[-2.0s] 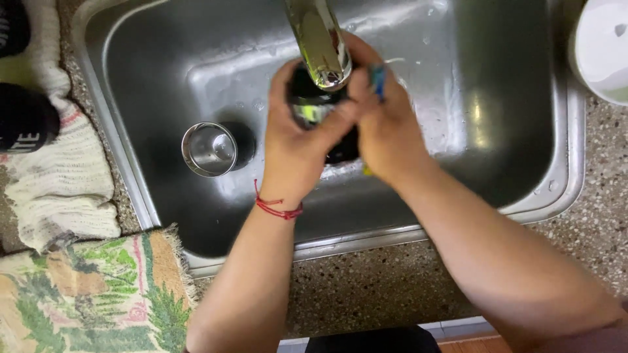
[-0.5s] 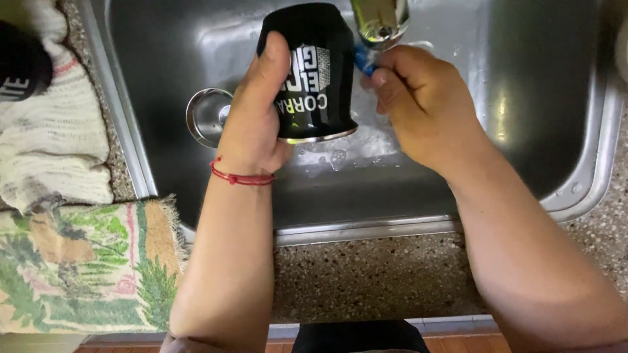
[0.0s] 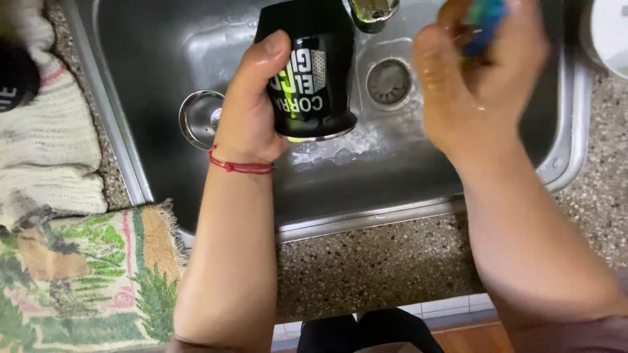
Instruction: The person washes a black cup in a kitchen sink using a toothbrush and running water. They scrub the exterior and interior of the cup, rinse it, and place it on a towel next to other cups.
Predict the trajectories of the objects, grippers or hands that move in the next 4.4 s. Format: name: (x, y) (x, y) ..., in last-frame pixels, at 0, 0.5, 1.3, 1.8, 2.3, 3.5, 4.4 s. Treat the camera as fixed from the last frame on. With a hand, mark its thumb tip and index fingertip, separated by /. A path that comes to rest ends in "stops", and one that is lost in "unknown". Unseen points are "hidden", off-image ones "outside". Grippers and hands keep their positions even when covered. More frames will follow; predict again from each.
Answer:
black cup with white lettering: (309, 71) (315, 72) (334, 95) stops
blue and yellow toothbrush: (481, 29) (421, 64) (365, 97) (352, 123) (384, 81) (370, 85) (360, 94)
left hand: (285, 46)/(317, 36) (292, 32)/(327, 30) (334, 64)/(339, 52) (331, 63)/(339, 61) (330, 50)/(333, 45) (318, 37)/(339, 56) (323, 46)/(339, 56)

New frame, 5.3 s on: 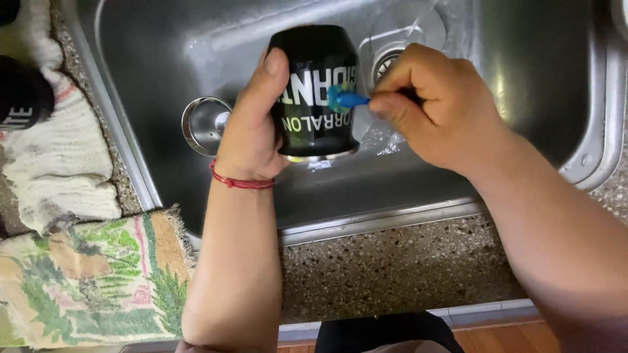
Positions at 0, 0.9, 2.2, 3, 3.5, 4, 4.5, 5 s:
black cup with white lettering: (314, 93) (324, 106) (341, 71) (332, 82) (341, 71) (322, 70) (332, 80) (335, 66)
blue and yellow toothbrush: (361, 100) (336, 133) hidden (370, 106) (417, 71) (393, 74) (360, 131) (433, 68)
left hand: (280, 56)/(317, 37) (296, 49)/(316, 63) (340, 50)/(317, 12) (268, 33)/(303, 14) (335, 69)/(310, 33) (327, 79)/(290, 52) (297, 46)/(329, 59) (295, 46)/(303, 21)
right hand: (370, 104)/(385, 99) (356, 117)/(377, 116) outside/(509, 38) (380, 40)/(331, 80) (385, 56)/(363, 20) (367, 63)/(362, 79) (355, 111)/(342, 113) (410, 31)/(374, 9)

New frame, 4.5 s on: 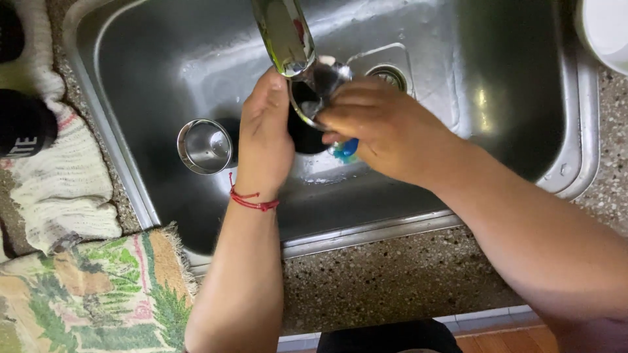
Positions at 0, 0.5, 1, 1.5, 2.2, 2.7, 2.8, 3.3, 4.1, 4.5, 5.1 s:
black cup with white lettering: (316, 103) (318, 90) (327, 92) (325, 80) (317, 157) (318, 187) (313, 176) (320, 187) (330, 190) (333, 190) (325, 199)
blue and yellow toothbrush: (345, 149) (404, 94) (381, 127) (373, 125) (406, 128) (394, 146) (392, 147) (388, 152) (382, 150) (383, 147) (374, 149)
black cup with white lettering: (25, 124) (25, 124) (25, 124) (25, 124) (25, 124) (25, 124) (25, 124) (15, 123) outside outside outside
left hand: (278, 77)/(311, 84) (279, 73)/(288, 49) (249, 73)/(284, 52) (358, 124)/(268, 42) (332, 192)/(283, 128) (332, 237)/(287, 172) (260, 226)/(254, 204) (15, 151)/outside (41, 144)/outside outside (335, 217)/(317, 173)
right hand: (341, 129)/(327, 133) (379, 63)/(348, 41) (370, 52)/(333, 102) (368, 60)/(359, 74) (357, 111)/(370, 132) (339, 143)/(348, 156) (339, 140)/(364, 153) (333, 156)/(354, 163) (331, 163)/(350, 164) (332, 159)/(347, 156) (323, 149)/(319, 153)

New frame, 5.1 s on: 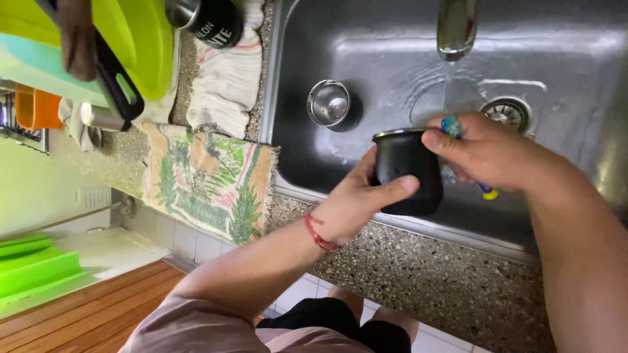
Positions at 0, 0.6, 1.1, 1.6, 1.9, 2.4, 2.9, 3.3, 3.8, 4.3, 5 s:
black cup with white lettering: (407, 172) (203, 69) (212, 70) stops
blue and yellow toothbrush: (468, 155) (460, 93) (462, 90) (464, 85) (465, 83) (448, 99) (485, 104) (526, 123) (536, 99) (523, 104) (527, 95)
black cup with steel rim and dark lettering: (334, 105) (334, 105) (334, 105) (334, 105) (334, 105) (334, 105) (342, 98) (455, 77) (447, 85) (453, 89) (447, 86)
left hand: (412, 183)/(410, 152) (234, 76)/(172, 62) (274, 133)/(223, 103) (466, 74)/(479, 65) (465, 90)/(484, 54) (435, 66)/(446, 78) (345, 121)/(343, 71) (425, 117)/(447, 50) (437, 113)/(456, 52) (441, 119)/(456, 55) (429, 105)/(449, 70)
right hand: (424, 134)/(416, 141) (465, 103)/(449, 70) (453, 91)/(445, 105) (466, 97)/(469, 93) (474, 91)/(469, 94) (459, 111)/(457, 104) (494, 111)/(480, 114) (536, 47)/(503, 89) (488, 99)/(491, 41) (496, 68)/(488, 50) (500, 70)/(497, 36)

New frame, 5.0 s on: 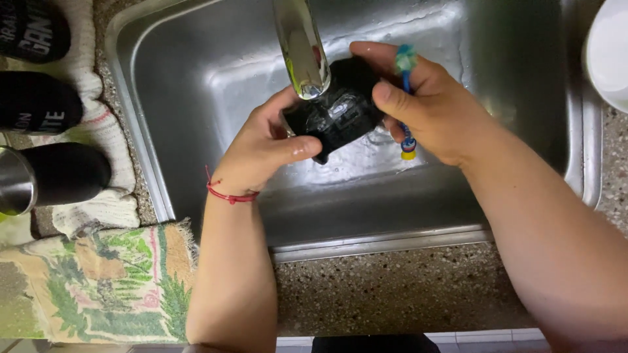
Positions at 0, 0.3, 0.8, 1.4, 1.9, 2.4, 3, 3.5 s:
blue and yellow toothbrush: (406, 103) (405, 116) (405, 115) (441, 108) (479, 101) outside outside outside
black cup with steel rim and dark lettering: (334, 108) (334, 101) (334, 103) (361, 104) (396, 132) (406, 150) (415, 149) (422, 150)
left hand: (321, 144)/(327, 97) (340, 154)/(326, 75) (340, 157)/(331, 95) (367, 162)/(366, 113) (402, 184)/(397, 118) (398, 205)/(398, 104) (408, 209)/(400, 106) (417, 212)/(409, 105)
right hand: (373, 89)/(358, 51) (375, 80)/(356, 53) (375, 80)/(356, 52) (404, 56)/(365, 61) (459, 130)/(473, 115) outside outside outside

